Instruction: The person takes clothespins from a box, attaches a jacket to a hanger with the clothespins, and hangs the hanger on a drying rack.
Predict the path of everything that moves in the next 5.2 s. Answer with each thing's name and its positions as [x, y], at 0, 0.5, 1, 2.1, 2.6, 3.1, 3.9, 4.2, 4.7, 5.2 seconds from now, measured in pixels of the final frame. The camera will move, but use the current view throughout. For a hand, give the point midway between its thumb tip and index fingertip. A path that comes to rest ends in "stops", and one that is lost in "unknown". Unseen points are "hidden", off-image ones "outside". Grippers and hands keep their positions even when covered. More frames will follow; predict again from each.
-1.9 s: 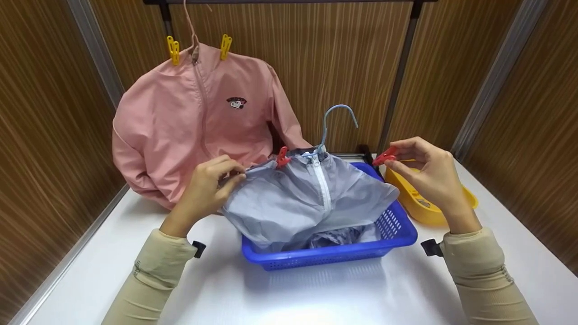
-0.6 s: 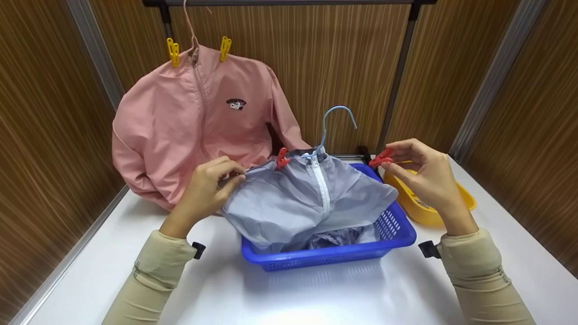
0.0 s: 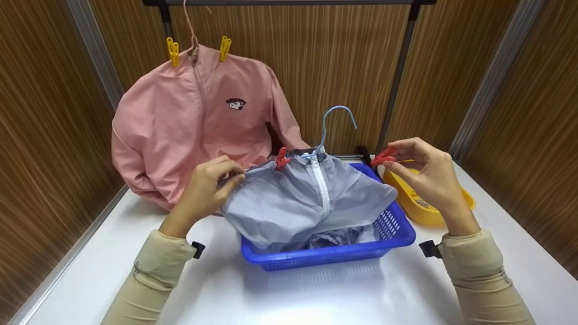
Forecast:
red clothespin: [383, 158] [385, 157] [385, 157] [384, 157] [381, 158] [367, 161] [355, 164] [352, 166] [351, 160] [346, 152]
right hand: [392, 155] [393, 154] [394, 154] [393, 155] [391, 157] [380, 163] [368, 166] [364, 166] [362, 158] [365, 174]

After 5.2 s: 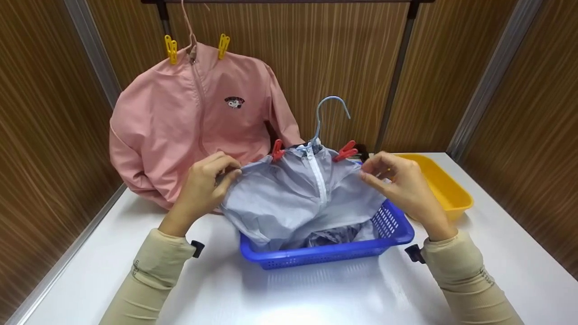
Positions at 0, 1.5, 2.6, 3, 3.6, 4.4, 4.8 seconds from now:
grey-blue zip jacket: [304, 198] [302, 194] [298, 188] [296, 182] [291, 174] [287, 170] [287, 170]
light blue hanger: [315, 137] [310, 131] [298, 119] [293, 109] [280, 96] [277, 91] [277, 91]
red clothespin: [346, 151] [342, 144] [331, 128] [324, 118] [313, 101] [307, 96] [306, 97]
red clothespin: [277, 151] [274, 146] [265, 132] [260, 123] [249, 109] [246, 105] [246, 105]
left hand: [245, 170] [243, 166] [235, 155] [231, 146] [223, 135] [222, 130] [222, 130]
right hand: [365, 173] [344, 211] [336, 210] [333, 208] [326, 222] [322, 216] [322, 218]

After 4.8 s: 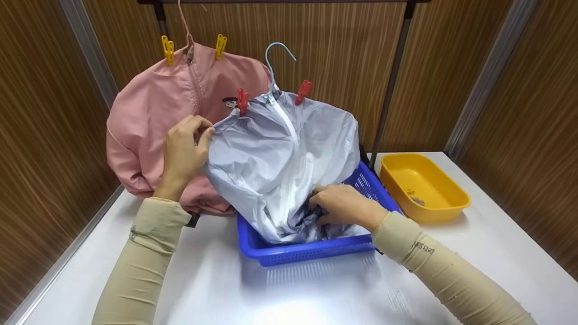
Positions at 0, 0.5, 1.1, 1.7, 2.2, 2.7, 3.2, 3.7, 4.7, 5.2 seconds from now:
light blue hanger: [273, 88] [273, 87] [272, 88] [265, 85] [259, 79] stops
red clothespin: [303, 92] [302, 92] [302, 92] [297, 86] [291, 80] stops
red clothespin: [242, 102] [243, 102] [242, 102] [237, 98] [231, 95] stops
right hand: [322, 217] [317, 221] [323, 223] [323, 220] [324, 210] [334, 207] [336, 205] [343, 208] [347, 200] [343, 197]

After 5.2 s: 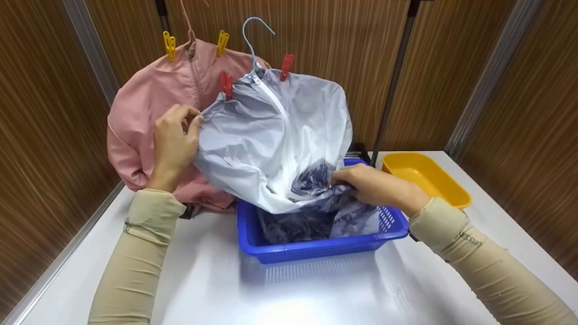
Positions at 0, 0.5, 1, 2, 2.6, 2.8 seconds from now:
grey-blue zip jacket: [282, 153] [282, 155] [284, 164] [283, 171] [282, 174] hidden
right hand: [346, 187] [349, 184] [353, 182] [352, 180] [353, 171] unknown

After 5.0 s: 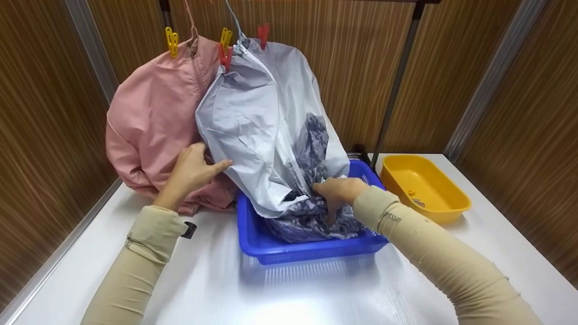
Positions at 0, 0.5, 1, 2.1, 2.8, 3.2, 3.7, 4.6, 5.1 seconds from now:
grey-blue zip jacket: [275, 142] [274, 142] [273, 142] [260, 124] stops
left hand: [227, 156] [227, 159] [227, 159] [216, 151] [215, 148] [240, 162] [265, 174] [261, 167] [263, 163]
right hand: [329, 210] [327, 210] [326, 200] [317, 143] [319, 134] [326, 130] [322, 140] [326, 154] [332, 158]

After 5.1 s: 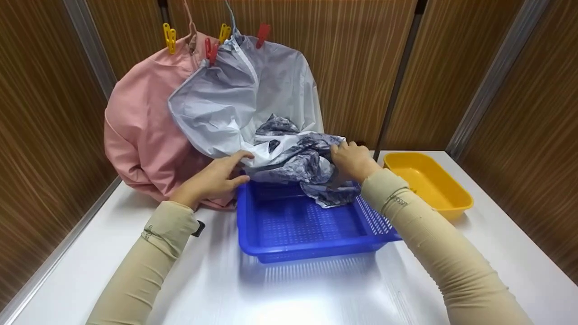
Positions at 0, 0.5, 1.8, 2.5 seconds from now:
left hand: [256, 166] [254, 168] [239, 175] unknown
right hand: [340, 168] [343, 157] [349, 184] unknown

